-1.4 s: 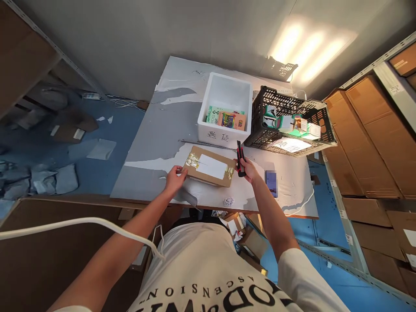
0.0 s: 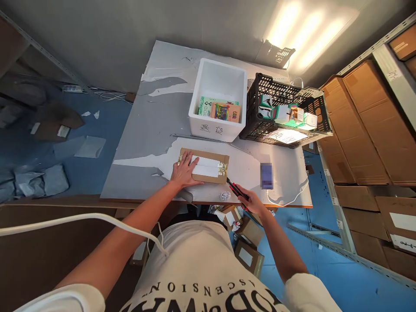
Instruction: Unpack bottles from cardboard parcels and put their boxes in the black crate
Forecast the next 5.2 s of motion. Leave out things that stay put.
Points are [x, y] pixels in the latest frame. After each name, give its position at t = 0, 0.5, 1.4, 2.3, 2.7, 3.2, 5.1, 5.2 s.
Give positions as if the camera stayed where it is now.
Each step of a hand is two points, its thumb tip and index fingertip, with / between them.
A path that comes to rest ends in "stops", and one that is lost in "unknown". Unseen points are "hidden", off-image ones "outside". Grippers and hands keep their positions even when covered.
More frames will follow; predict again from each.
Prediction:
red and black utility knife: [238, 191] [247, 183] [239, 202] stops
left hand: [202, 182]/[200, 159] [203, 178]/[204, 166] [199, 182]/[205, 177] [181, 181]/[186, 158] [181, 179]/[187, 159] [201, 175]/[200, 179] unknown
right hand: [239, 199]/[235, 185] [246, 188]/[249, 180] [216, 156]/[215, 154] [212, 180]/[211, 171] [215, 193]/[208, 184] [212, 173]/[211, 176] [200, 177]/[196, 174] [199, 177]/[196, 174]

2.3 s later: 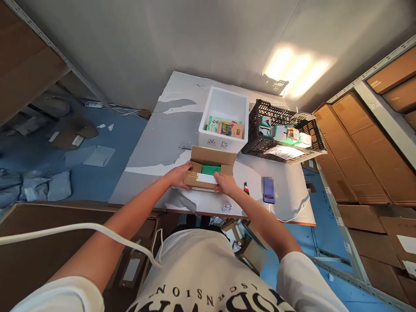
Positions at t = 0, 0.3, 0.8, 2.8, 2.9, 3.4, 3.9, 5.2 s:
brown cardboard parcel: [211, 171] [210, 174] [210, 174] [212, 179] stops
large crumpled white paper: hidden hidden hidden hidden hidden hidden [209, 185] [166, 165]
left hand: [188, 188]/[194, 167] [188, 186]/[195, 168] [207, 184]/[206, 187] unknown
right hand: [217, 188]/[216, 180] [219, 202]/[213, 192] [217, 182]/[216, 185] [205, 186]/[201, 184] [204, 186]/[201, 183] [205, 185]/[204, 184] [218, 185]/[213, 188] [167, 182]/[164, 170]

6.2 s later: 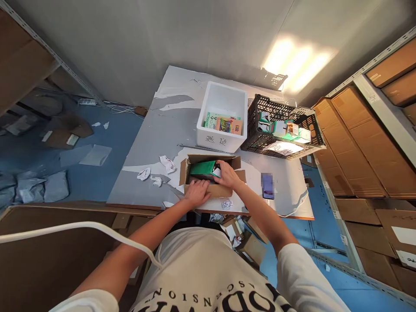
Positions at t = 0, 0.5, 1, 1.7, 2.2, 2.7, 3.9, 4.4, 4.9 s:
brown cardboard parcel: [210, 173] [212, 169] [214, 152] [216, 170] stops
green and white bottle box: [205, 169] [204, 164] [223, 180] [218, 188] [219, 189] [217, 189] [221, 188] [218, 191] [216, 193]
left hand: [211, 193]/[209, 185] [204, 184]/[206, 182] [204, 166]/[207, 163] [212, 190]/[215, 184] [213, 199]/[217, 198] [219, 194]/[220, 184] [223, 200]/[221, 179] [219, 197]/[217, 181] [217, 200]/[211, 181]
right hand: [215, 177]/[214, 163] [203, 170]/[200, 157] [224, 189]/[221, 173] [225, 194]/[220, 186] [221, 187]/[218, 186] [226, 189]/[224, 189] [222, 192]/[224, 182] [219, 195]/[220, 185] [222, 189]/[220, 174]

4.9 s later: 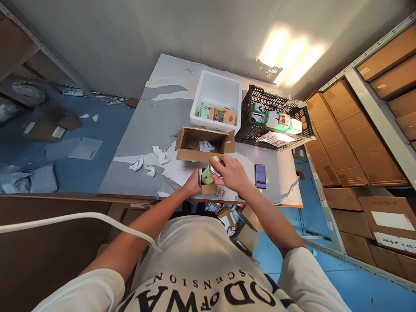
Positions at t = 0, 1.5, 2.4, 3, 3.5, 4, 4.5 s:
green and white bottle box: [207, 180] [211, 193] [211, 193] [211, 193] [211, 193] [211, 193] [205, 188]
light green bottle: [211, 171] [220, 159] [217, 156] [219, 157] [219, 164] [224, 162] [214, 178]
left hand: [209, 188]/[203, 170] [215, 187]/[206, 173] [210, 179]/[203, 170] [214, 183]/[204, 168] [199, 177]/[209, 173] [192, 180]/[193, 172] [210, 197]/[204, 169]
right hand: [213, 174]/[211, 161] [239, 128]/[230, 131] [232, 135]/[231, 125] [226, 139]/[230, 130] [239, 141]/[231, 133] [243, 153]/[248, 143] [224, 182]/[232, 167]

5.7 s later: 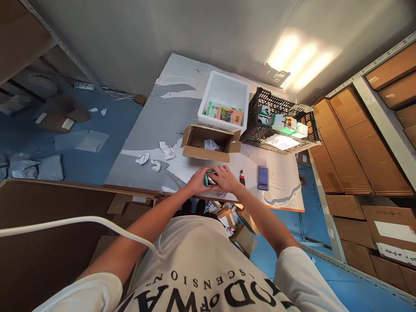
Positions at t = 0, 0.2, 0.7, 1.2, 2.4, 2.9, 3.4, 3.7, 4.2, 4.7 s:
brown cardboard parcel: [210, 143] [210, 143] [210, 143] [210, 143] [210, 143] [210, 143] [211, 143] [211, 161] stops
green and white bottle box: [210, 179] [210, 180] [212, 177] [211, 175] [290, 107] [280, 110] [279, 116] stops
left hand: [214, 188]/[212, 169] [210, 194]/[208, 164] [213, 186]/[210, 169] [210, 184]/[213, 165] [190, 176]/[185, 171] [187, 164]/[181, 157] [195, 156]/[193, 150] [191, 165]/[189, 159] [185, 168]/[185, 163] [190, 177]/[189, 174]
right hand: [211, 190]/[208, 174] [216, 196]/[206, 173] [219, 176]/[217, 167] [212, 185]/[209, 175] [283, 104]/[290, 105] [278, 110]/[286, 106] [223, 159]/[224, 153] [230, 168]/[229, 167] [232, 174]/[229, 169] [225, 182]/[225, 177]

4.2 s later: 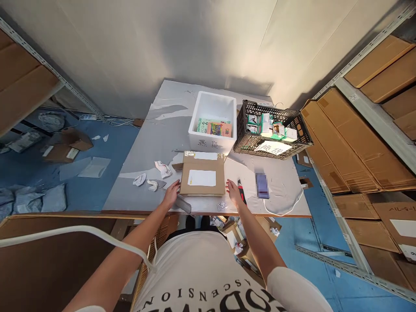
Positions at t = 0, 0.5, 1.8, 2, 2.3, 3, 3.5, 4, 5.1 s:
brown cardboard parcel: [203, 174] [203, 174] [203, 181] [203, 182] [202, 182] [200, 183] [205, 182] stops
red and black utility knife: [241, 192] [241, 192] [241, 191] [227, 186] [200, 177] [202, 179] [240, 183] [254, 183] [242, 190]
left hand: [180, 185]/[181, 180] [185, 194]/[185, 191] [198, 197]/[201, 192] [197, 199]/[201, 191] [196, 199]/[201, 191] [195, 196]/[200, 191] [196, 196]/[202, 192] [197, 196]/[203, 191] [195, 201]/[202, 191]
right hand: [228, 185]/[225, 181] [222, 195]/[221, 190] [240, 200]/[244, 193] unknown

